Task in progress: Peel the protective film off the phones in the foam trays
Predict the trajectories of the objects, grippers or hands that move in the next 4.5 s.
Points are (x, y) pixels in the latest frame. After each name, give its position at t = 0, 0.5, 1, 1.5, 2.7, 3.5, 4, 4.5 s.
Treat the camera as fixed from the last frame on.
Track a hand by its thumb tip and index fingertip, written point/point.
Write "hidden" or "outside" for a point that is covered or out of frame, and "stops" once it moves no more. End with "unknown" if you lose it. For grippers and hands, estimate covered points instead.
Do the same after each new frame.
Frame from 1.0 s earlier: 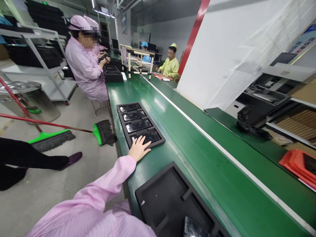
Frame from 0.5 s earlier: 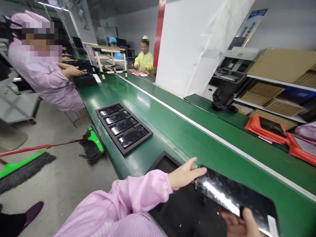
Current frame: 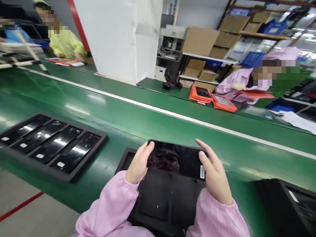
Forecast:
black smartphone: (176, 161) (182, 159) (162, 166) (174, 191) (169, 173) (185, 172) (188, 177) (191, 183)
left hand: (159, 142)/(162, 140) (146, 150)/(163, 139) (147, 143)/(175, 153) (171, 160)/(193, 177) (163, 150)/(175, 157) (156, 146)/(173, 158) (155, 148)/(176, 161) (157, 148)/(176, 160)

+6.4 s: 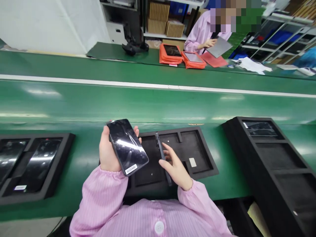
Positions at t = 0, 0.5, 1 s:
black smartphone: (163, 159) (147, 158) hidden
black smartphone: (127, 147) (122, 150) (136, 162)
left hand: (107, 126)/(128, 123) (94, 131)/(120, 125) (127, 136)/(150, 138)
right hand: (160, 160)/(162, 144) (144, 154)/(151, 140) (138, 139)/(133, 128)

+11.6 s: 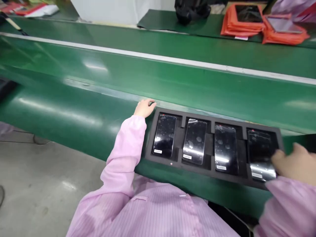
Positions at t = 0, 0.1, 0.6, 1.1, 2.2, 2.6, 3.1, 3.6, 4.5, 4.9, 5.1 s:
clear protective film with red tab: (165, 135) (165, 135) (165, 135) (162, 136) (178, 138) (170, 136) (169, 128) (171, 139) (164, 137) (164, 136) (165, 134)
left hand: (155, 104)/(154, 103) (155, 101)/(156, 100) (155, 99)/(157, 99) (156, 98)/(159, 99) (156, 99)/(159, 99) (156, 99)/(159, 99) (161, 100)/(163, 102) (157, 117)/(161, 118) (155, 119)/(162, 116) stops
right hand: (266, 142)/(271, 135) (232, 132)/(234, 125) (159, 118)/(159, 114) (164, 118)/(161, 120) (180, 115)/(180, 116) (179, 115)/(180, 116) (173, 112)/(173, 107) (174, 115)/(171, 119) (162, 121)/(162, 122) (164, 120)/(162, 122) (164, 117)/(164, 120)

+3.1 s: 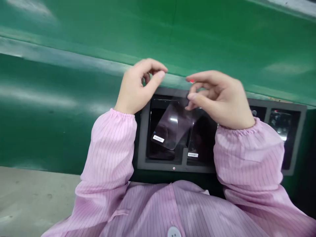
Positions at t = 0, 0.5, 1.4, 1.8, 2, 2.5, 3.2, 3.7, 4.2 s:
clear protective film with red tab: (175, 122) (185, 148) (167, 132) (167, 132) (169, 130) (168, 132) (168, 131) (165, 129) (165, 128)
left hand: (163, 74)/(165, 75) (156, 108)/(163, 108) (152, 107)/(163, 101) (151, 107)/(164, 102) (150, 108)/(162, 103) (151, 106)/(164, 101) (152, 107)/(163, 101) (152, 109)/(161, 99) (148, 101)/(160, 98)
right hand: (187, 98)/(188, 88) (202, 116)/(196, 126) (165, 113)/(164, 115) (169, 111)/(166, 114) (170, 108)/(168, 112) (171, 109)/(166, 114) (171, 108)/(167, 113) (166, 114)/(164, 115) (173, 118)/(163, 97)

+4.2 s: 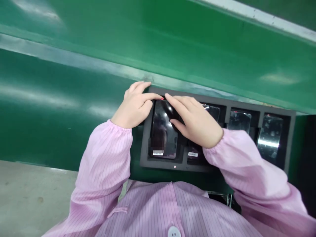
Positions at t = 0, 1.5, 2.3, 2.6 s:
black smartphone: (164, 129) (172, 140) (182, 144) (182, 147)
clear protective film with red tab: (164, 129) (174, 143) (184, 143) (189, 145)
left hand: (150, 101)/(160, 99) (157, 103)/(175, 105) (165, 125)/(183, 114) (174, 138)/(182, 123)
right hand: (173, 119)/(164, 98) (186, 119)/(182, 123) (197, 136)/(198, 132) (195, 136)/(195, 114)

